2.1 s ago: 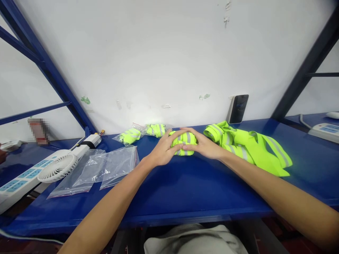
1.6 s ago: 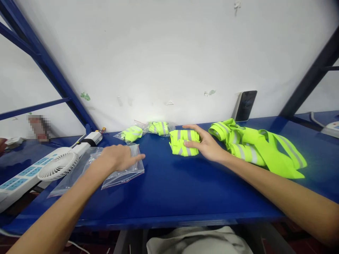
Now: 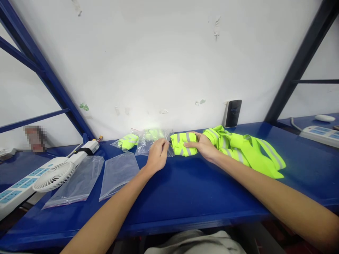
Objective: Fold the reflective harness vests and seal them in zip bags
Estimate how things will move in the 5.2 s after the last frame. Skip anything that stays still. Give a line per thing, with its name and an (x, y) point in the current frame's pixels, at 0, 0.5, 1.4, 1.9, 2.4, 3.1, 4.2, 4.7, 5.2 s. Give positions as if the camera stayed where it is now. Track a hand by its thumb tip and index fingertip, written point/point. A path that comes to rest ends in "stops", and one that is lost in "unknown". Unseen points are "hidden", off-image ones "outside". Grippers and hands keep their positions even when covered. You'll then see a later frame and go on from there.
neon reflective harness vest: (184, 144) (182, 142) (179, 147) (176, 146) (170, 150) (177, 154) (174, 151) (187, 163) (173, 139)
clear zip bag: (154, 143) (152, 145) (158, 151) (156, 152) (161, 154) (176, 156) (176, 147) (186, 161) (176, 136)
left hand: (169, 142)/(167, 150) (175, 148)/(172, 151) (181, 159)/(181, 137) (177, 154)/(180, 137) (194, 168)/(200, 145) (183, 160)/(175, 154) (182, 151)/(177, 141) (189, 154)/(187, 146) (177, 145)/(170, 131)
right hand: (183, 145)/(183, 136) (181, 144)/(183, 134) (179, 147)/(185, 139) (180, 147)/(184, 135) (177, 151)/(182, 140) (180, 158)/(179, 136) (182, 143)/(175, 143) (187, 129)/(192, 130) (184, 143)/(181, 130)

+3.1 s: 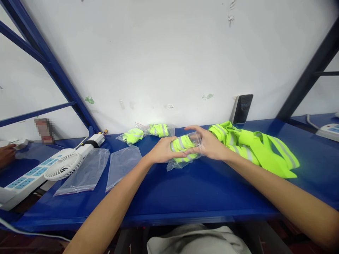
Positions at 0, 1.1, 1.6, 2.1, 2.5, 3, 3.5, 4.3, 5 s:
neon reflective harness vest: (183, 149) (180, 145) (193, 158) (179, 133) (178, 141) (182, 146) (184, 145) stops
clear zip bag: (183, 150) (181, 142) (193, 156) (181, 130) (179, 141) (183, 145) (184, 145) (185, 141) (185, 144)
left hand: (188, 155)/(180, 148) (187, 145)/(183, 136) (196, 148)/(193, 140) (183, 139)/(175, 125) (184, 148)/(181, 131) (181, 141)/(184, 146) (182, 140)/(184, 146) (179, 137)/(178, 138) (182, 141)/(181, 143)
right hand: (186, 153)/(184, 130) (188, 138)/(181, 137) (195, 122)/(200, 124) (191, 137)/(188, 124) (191, 145)/(187, 140) (190, 138)/(191, 142) (189, 138)/(191, 143) (192, 137)/(190, 135) (189, 143)/(188, 145)

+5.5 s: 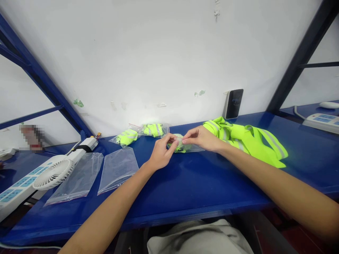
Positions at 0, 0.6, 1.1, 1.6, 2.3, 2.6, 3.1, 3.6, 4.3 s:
left hand: (178, 141)/(178, 143) (178, 141)/(178, 144) (177, 144)/(177, 147) (178, 143)/(178, 146) (176, 142)/(174, 144) (179, 145)/(179, 147) (177, 145)/(178, 144) (171, 141)/(171, 138) (176, 142)/(176, 140)

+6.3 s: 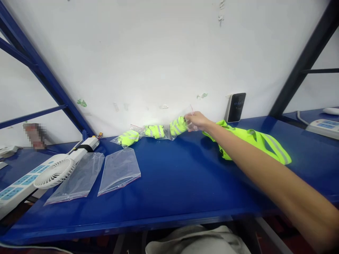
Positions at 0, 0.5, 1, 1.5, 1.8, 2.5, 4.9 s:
neon reflective harness vest: (216, 129) (216, 129) (216, 131) (193, 144) (181, 149) (181, 148) (165, 128)
right hand: (184, 118)/(185, 120) (208, 115)/(205, 110) (213, 134)/(210, 123) (186, 147)/(185, 134) (179, 149)/(175, 136) (184, 138)/(189, 145) outside/(211, 7)

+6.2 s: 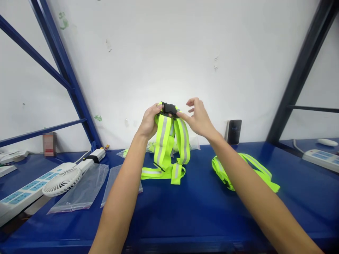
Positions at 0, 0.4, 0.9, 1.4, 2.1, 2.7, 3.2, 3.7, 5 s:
neon reflective harness vest: (168, 145) (173, 146) (185, 146) (193, 135) (191, 126) (197, 133) (197, 132) (194, 134) (196, 135)
left hand: (164, 104)/(165, 110) (172, 103)/(179, 109) (193, 115)/(194, 103) (187, 134)/(183, 125) (164, 132)/(163, 134) (170, 150)/(170, 147) (160, 143)/(158, 139) (168, 153)/(169, 148) (164, 154)/(159, 139)
right hand: (179, 113)/(186, 106) (174, 114)/(175, 110) (190, 109)/(190, 111) (201, 99)/(205, 101) (217, 90)/(220, 91) (225, 91)/(231, 89) (231, 89)/(237, 86) (214, 88)/(218, 90) (221, 94)/(223, 89)

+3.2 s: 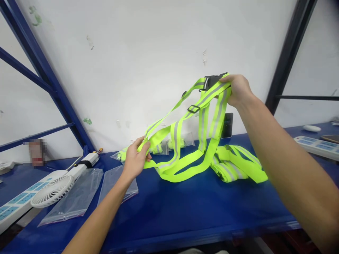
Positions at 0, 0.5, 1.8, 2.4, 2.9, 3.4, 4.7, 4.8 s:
neon reflective harness vest: (190, 128) (186, 131) (189, 131) (186, 134) (188, 140) (187, 141) (187, 142) (187, 146)
left hand: (153, 142)/(151, 139) (160, 153)/(161, 147) (158, 153)/(152, 138) (152, 148)/(153, 144) (155, 148)/(159, 144) (162, 159)/(163, 157) (150, 157)/(157, 162) (153, 154)/(164, 151)
right hand: (220, 83)/(225, 80) (204, 83)/(208, 84) (211, 89)/(212, 84) (211, 92)/(214, 88) (209, 90)/(213, 88) (205, 93)/(207, 90) (209, 89)/(212, 87) (207, 92)/(210, 90)

